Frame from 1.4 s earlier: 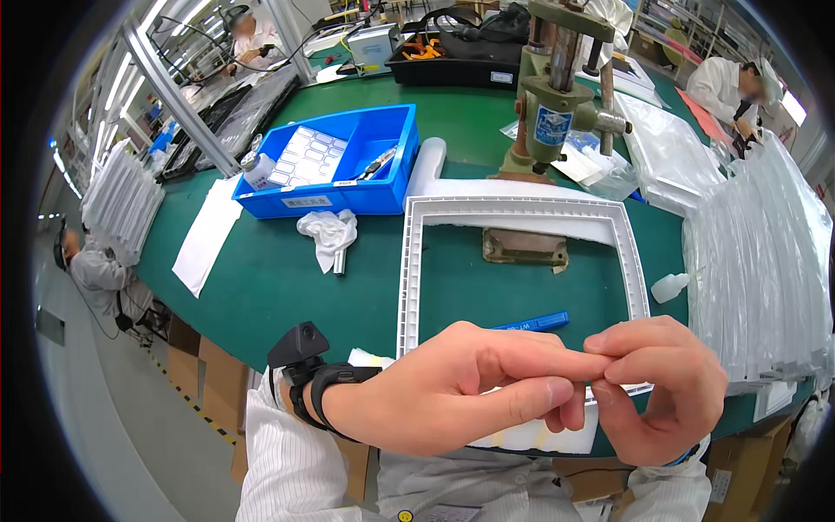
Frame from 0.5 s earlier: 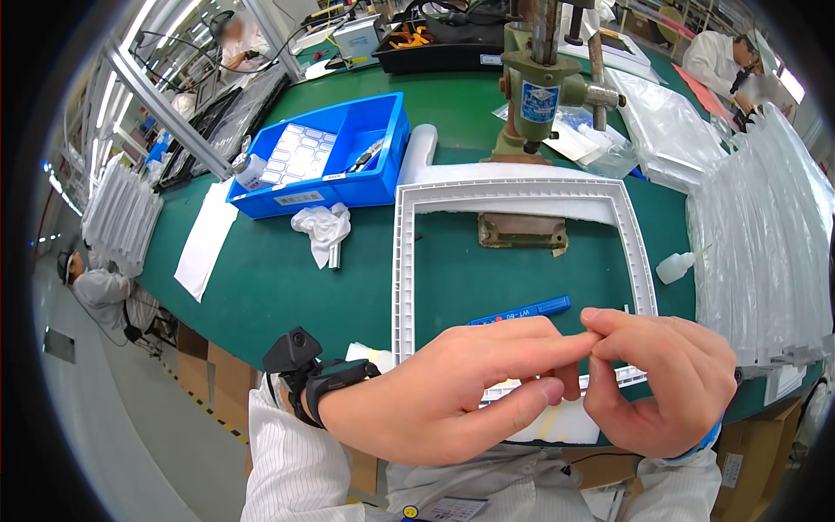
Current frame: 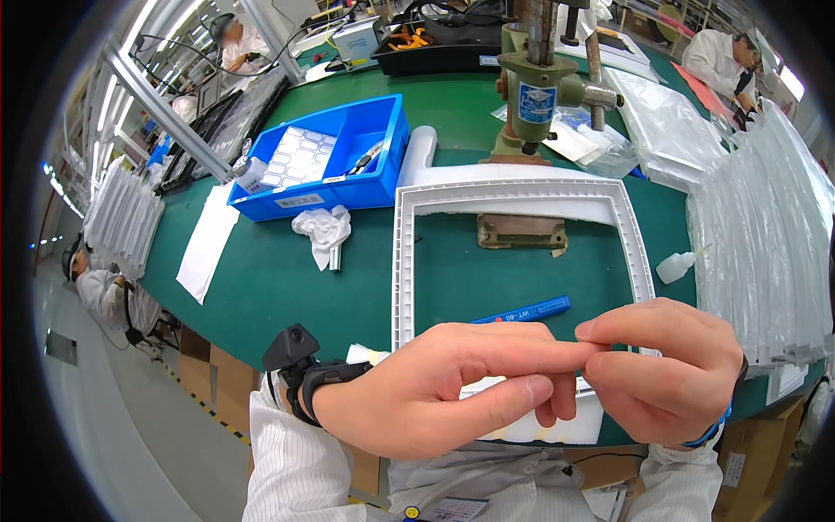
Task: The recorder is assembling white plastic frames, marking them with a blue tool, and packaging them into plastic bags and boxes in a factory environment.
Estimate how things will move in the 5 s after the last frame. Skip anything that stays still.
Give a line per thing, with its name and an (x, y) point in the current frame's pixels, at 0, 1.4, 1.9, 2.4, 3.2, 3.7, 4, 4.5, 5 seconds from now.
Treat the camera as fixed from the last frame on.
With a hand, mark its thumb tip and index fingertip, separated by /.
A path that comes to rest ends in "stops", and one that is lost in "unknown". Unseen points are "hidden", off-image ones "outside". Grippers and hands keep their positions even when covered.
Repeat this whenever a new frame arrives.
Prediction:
blue pen-shaped tool: (522, 312) (522, 312) (522, 312) (522, 312) (522, 312) (522, 312) (522, 312) (514, 316) (524, 335)
left hand: (527, 394)/(596, 356) (533, 416)/(589, 406) (526, 417)/(590, 406) (530, 420)/(589, 416) (530, 422)/(589, 401) (528, 418)/(593, 398) (494, 309)/(535, 306) (363, 198)/(381, 190) (308, 191)/(334, 181)
right hand: (606, 365)/(598, 355) (578, 404)/(587, 399) (580, 408)/(588, 404) (579, 413)/(592, 404) (579, 409)/(600, 396) (578, 413)/(606, 393) (585, 355)/(607, 340) (592, 317)/(576, 292) (597, 323)/(593, 297)

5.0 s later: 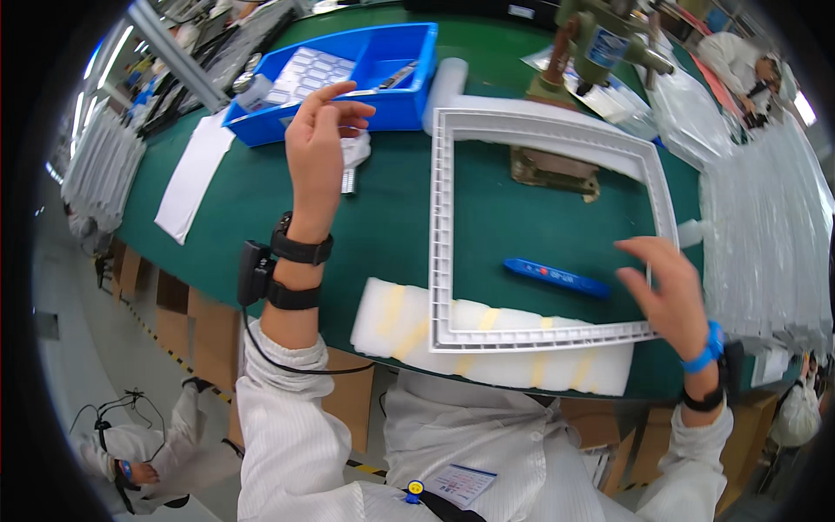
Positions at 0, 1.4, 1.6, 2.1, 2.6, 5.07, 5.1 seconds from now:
white rectangular plastic frame: (551, 235) (561, 264) (547, 298) (550, 309) (532, 252) (530, 237) (530, 237)
blue pen-shaped tool: (556, 277) (556, 277) (556, 277) (556, 277) (556, 277) (469, 214) (468, 214)
left hand: (329, 102)/(361, 94) (357, 135)/(354, 130) (348, 130)/(347, 127) (347, 128)/(349, 126) (356, 129)/(360, 130) (396, 133)/(392, 134) (396, 132)/(392, 134)
right hand: (629, 273)/(627, 246) (685, 314)/(681, 285) (682, 343)/(678, 313) (686, 362)/(680, 334) (659, 284)/(649, 265) (463, 228)/(477, 226) (461, 227)/(475, 224)

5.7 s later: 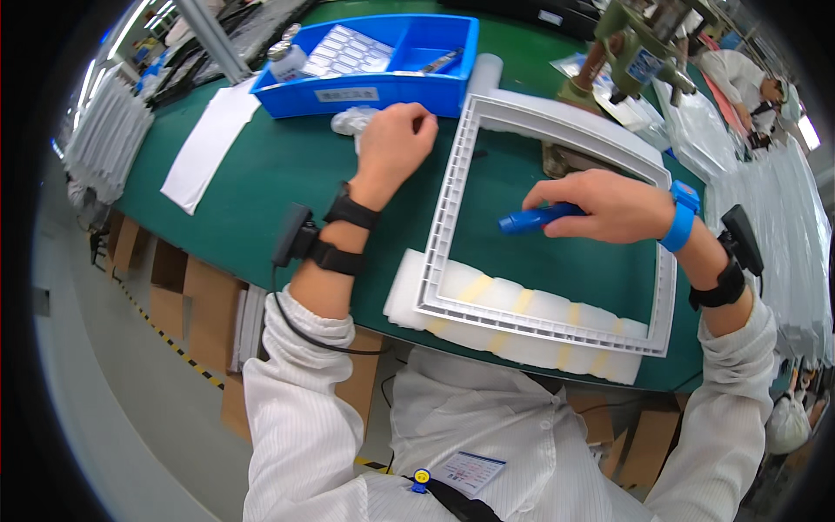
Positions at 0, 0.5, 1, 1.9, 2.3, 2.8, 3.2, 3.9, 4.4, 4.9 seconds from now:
blue pen-shaped tool: (545, 215) (583, 294) (581, 259) (623, 250) (626, 249) (588, 252) (542, 219) stops
clear plastic bag: hidden hidden hidden hidden hidden hidden hidden (299, 334) (321, 318) (308, 315)
left hand: (432, 116)/(426, 121) (429, 120)/(424, 122) (429, 119)/(423, 122) (419, 127)/(414, 130) (421, 129)/(416, 130) (418, 126)/(413, 132) (431, 128)/(419, 136) (262, 327)/(271, 333) (327, 331)/(326, 330) (324, 306)/(319, 304)
right hand: (555, 233)/(536, 214) (600, 297)/(579, 294) (594, 280)/(580, 259) (644, 249)/(627, 248) (647, 249)/(630, 245) (604, 224)/(586, 240) (659, 252)/(640, 251) (696, 309)/(684, 306) (711, 397)/(692, 402) (698, 382)/(681, 364)

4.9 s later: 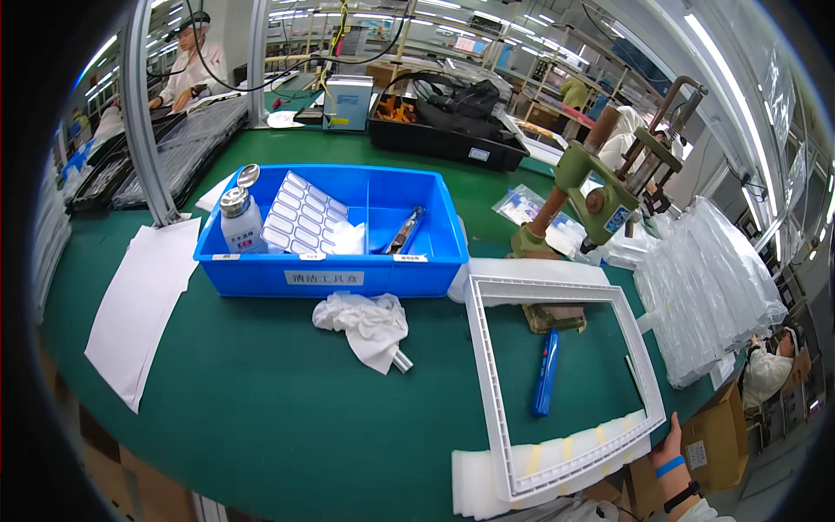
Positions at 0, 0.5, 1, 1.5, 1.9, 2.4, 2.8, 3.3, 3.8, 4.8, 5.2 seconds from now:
white rectangular plastic frame: (564, 372) (564, 372) (564, 372) (564, 372) (564, 372) (564, 372) (564, 372) (564, 372) (564, 372) (520, 344) (635, 390)
clear plastic bag: (273, 498) (260, 500) (243, 502) hidden hidden outside (658, 446) (668, 467) (702, 451) outside hidden
left hand: (279, 482)/(271, 480) (265, 475)/(264, 475) (230, 517)/(234, 509) unknown
right hand: (675, 410)/(654, 408) (670, 408)/(650, 405) (651, 421)/(631, 425) outside outside (570, 509)/(540, 514) (725, 408)/(732, 399) (731, 456)/(738, 467) (770, 433)/(778, 441) (493, 289)/(496, 266) (670, 290)/(673, 265)

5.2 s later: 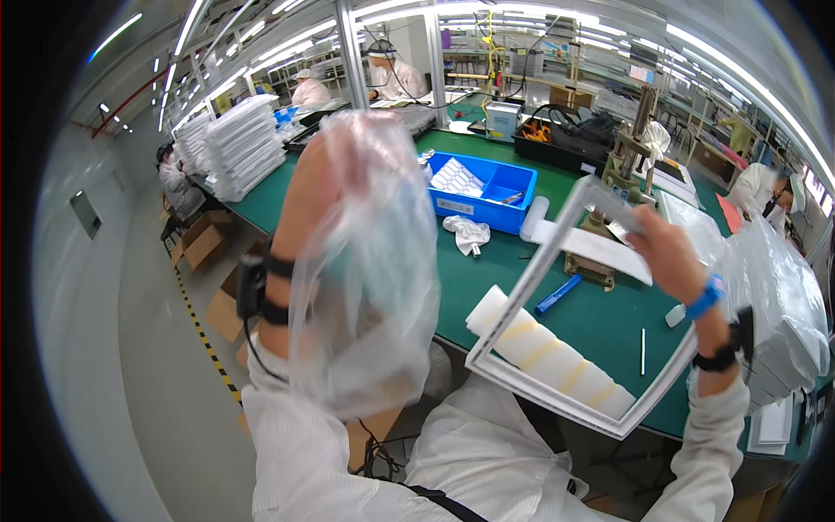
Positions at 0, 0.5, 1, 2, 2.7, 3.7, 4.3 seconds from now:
white rectangular plastic frame: (598, 308) (552, 393) (527, 358) (565, 401) (550, 410) (561, 425) (549, 414)
clear plastic bag: (365, 268) (499, 181) (516, 192) (592, 294) (571, 348) (586, 372) (579, 363)
left hand: (382, 168)/(389, 149) (583, 125)/(581, 127) (576, 124)/(584, 159) (468, 369)/(486, 367) (493, 388)/(499, 366) (494, 405)/(505, 361) (488, 413)/(504, 375)
right hand: (631, 234)/(636, 217) (625, 314)/(617, 298) (581, 278)/(576, 243) (658, 392)/(673, 364) (659, 408)/(651, 389) (666, 449)/(675, 435) (612, 479)/(623, 457)

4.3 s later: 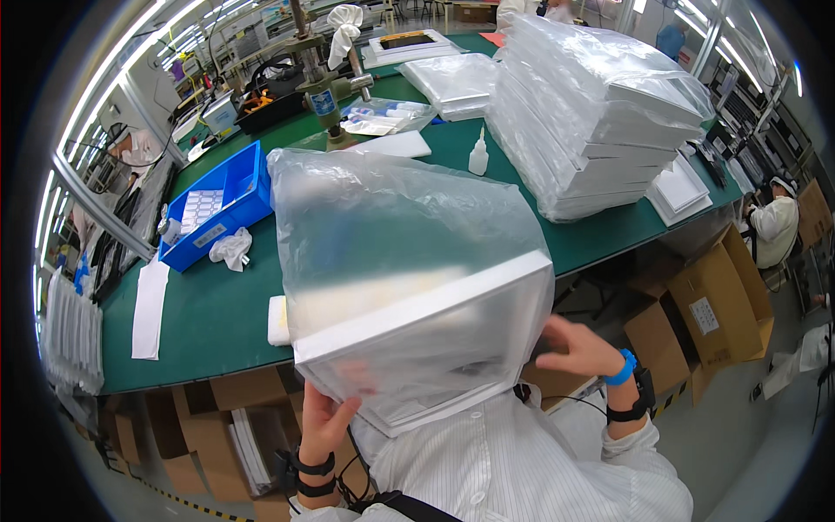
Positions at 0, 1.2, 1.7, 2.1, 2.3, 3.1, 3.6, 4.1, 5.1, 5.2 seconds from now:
white rectangular plastic frame: (424, 346) (687, 95) (625, 66) (613, 73) (614, 76) (613, 69) (613, 69) (613, 69) hidden hidden
clear plastic bag: (411, 281) (672, 72) (611, 57) (605, 64) (605, 68) (608, 64) (608, 64) (608, 64) hidden hidden
left hand: (356, 400)/(336, 358) (372, 423)/(377, 422) (362, 434)/(362, 440) (365, 419)/(364, 426) (368, 419)/(367, 425) (363, 338)/(384, 287) (375, 326)/(393, 272) (334, 308)/(341, 282) (319, 440)/(312, 445) (324, 448)/(312, 456)
right hand: (539, 358)/(533, 330) (745, 116)/(731, 114) (682, 84)/(682, 95) (673, 93)/(672, 97) (668, 90)/(667, 94) (480, 271)/(468, 249) (492, 249)/(481, 244) (546, 236)/(535, 232) (597, 247)/(598, 248) (607, 253)/(593, 267)

